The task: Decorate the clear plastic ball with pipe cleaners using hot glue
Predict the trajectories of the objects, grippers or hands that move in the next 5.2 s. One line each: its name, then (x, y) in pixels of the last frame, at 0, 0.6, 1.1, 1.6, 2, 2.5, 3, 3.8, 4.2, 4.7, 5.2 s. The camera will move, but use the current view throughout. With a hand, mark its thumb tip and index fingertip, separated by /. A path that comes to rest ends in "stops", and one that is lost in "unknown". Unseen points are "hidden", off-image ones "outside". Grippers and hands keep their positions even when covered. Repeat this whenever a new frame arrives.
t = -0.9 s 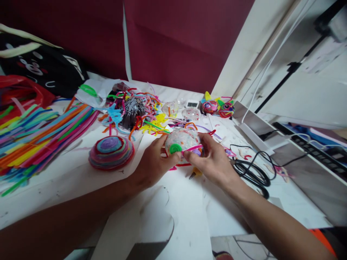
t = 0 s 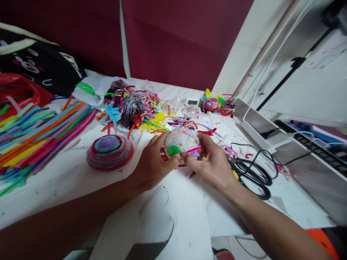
decorated clear plastic ball with green nose: (182, 146) (184, 147) (185, 146) (195, 140) (211, 135) (213, 135) (211, 137) (210, 134) (205, 135) (200, 138) (197, 140)
left hand: (178, 154)/(174, 136) (181, 150)/(176, 135) (178, 148)/(174, 137) (182, 142)/(178, 132) (204, 143)/(207, 136) (208, 138)/(208, 141) (206, 139)/(204, 143) (214, 139)/(197, 115) (206, 137)/(194, 116) (198, 139)/(185, 121) (193, 143)/(182, 124)
right hand: (183, 154)/(191, 137) (187, 154)/(192, 138) (187, 154)/(194, 138) (198, 151)/(204, 128) (209, 144)/(216, 122) (207, 144)/(216, 123) (206, 145)/(214, 125) (215, 138)/(220, 123) (213, 139)/(216, 123) (210, 144)/(212, 125) (207, 146)/(209, 127)

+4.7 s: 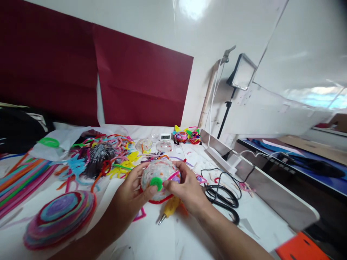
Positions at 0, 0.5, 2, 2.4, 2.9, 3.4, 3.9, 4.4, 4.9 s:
left hand: (157, 182)/(149, 164) (154, 186)/(148, 167) (154, 186)/(147, 169) (155, 188)/(149, 168) (154, 188)/(149, 167) (153, 183)/(151, 168) (155, 186)/(150, 169) (155, 186)/(150, 168) (155, 187)/(152, 171)
right hand: (166, 185)/(169, 165) (163, 188)/(167, 168) (162, 188)/(166, 168) (162, 190)/(168, 167) (163, 187)/(168, 165) (171, 176)/(169, 163) (163, 188)/(168, 165) (163, 185)/(169, 164) (162, 188)/(170, 163)

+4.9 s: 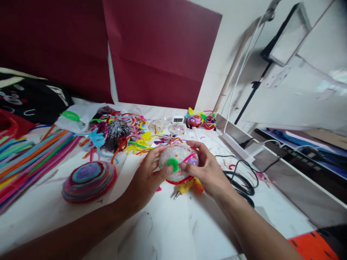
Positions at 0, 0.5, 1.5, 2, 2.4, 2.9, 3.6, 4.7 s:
left hand: (173, 165)/(168, 150) (173, 168)/(168, 151) (173, 170)/(172, 153) (172, 171)/(175, 169) (172, 171)/(174, 171) (171, 171)/(174, 169) (176, 175)/(173, 153) (175, 171)/(170, 153)
right hand: (180, 167)/(187, 144) (181, 170)/(188, 145) (183, 171)/(192, 144) (182, 175)/(190, 146) (180, 176)/(189, 147) (180, 177)/(189, 147) (178, 178)/(189, 148) (182, 167)/(187, 147)

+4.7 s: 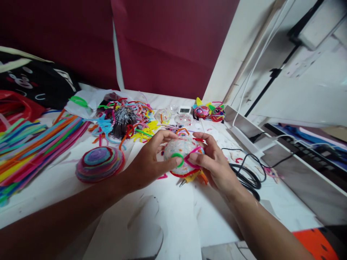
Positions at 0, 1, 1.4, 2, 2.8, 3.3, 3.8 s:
decorated clear plastic ball with green nose: (182, 156) (185, 156) (188, 153) (185, 154) (180, 144) stops
left hand: (183, 159)/(179, 141) (181, 156)/(174, 139) (172, 138)/(174, 137) (169, 146)/(172, 145) (168, 132)/(168, 148) (160, 138)/(166, 141) (165, 143)/(171, 143)
right hand: (191, 156)/(196, 136) (208, 134)/(202, 137) (214, 130)/(201, 134) (215, 130)/(202, 135) unknown

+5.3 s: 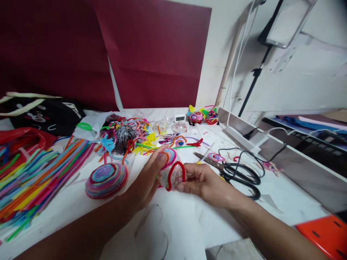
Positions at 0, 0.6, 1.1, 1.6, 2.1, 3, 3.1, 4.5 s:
decorated clear plastic ball with green nose: (170, 170) (171, 170) (172, 175) (178, 174) (182, 160) (179, 150) (178, 152) (158, 137)
right hand: (175, 189)/(175, 187) (177, 191)/(181, 191) (183, 190)/(174, 194) (183, 190)/(182, 199) (190, 184)/(187, 178) (191, 173)/(185, 164) (190, 173)/(184, 165) (163, 186)/(162, 183)

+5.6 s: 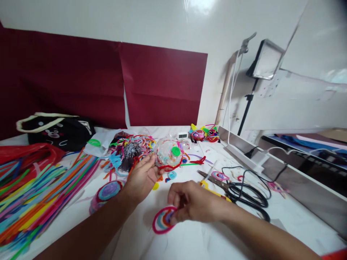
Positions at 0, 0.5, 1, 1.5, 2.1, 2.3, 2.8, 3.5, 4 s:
decorated clear plastic ball with green nose: (169, 153) (173, 153) (172, 156) (172, 158) (176, 159) (177, 159) (177, 162) (181, 162) (184, 161)
pink and purple pipe cleaner eye: (165, 220) (172, 166) (171, 165) (166, 161) (164, 158) (163, 159) (160, 160) (165, 159) (169, 157)
left hand: (159, 158)/(156, 156) (163, 162)/(165, 160) (164, 162)/(166, 160) (159, 160)/(162, 159) (159, 160)/(162, 158) (160, 160)/(162, 158) (164, 161)/(164, 159) (161, 159)/(165, 157) (165, 163)/(171, 154)
right hand: (169, 226)/(171, 209) (174, 170)/(181, 164) (175, 166)/(179, 161) (186, 157)/(190, 156) (189, 159)/(189, 154) (189, 163)/(188, 157) (190, 168)/(190, 160) (194, 167)/(192, 156) (196, 167)/(194, 153)

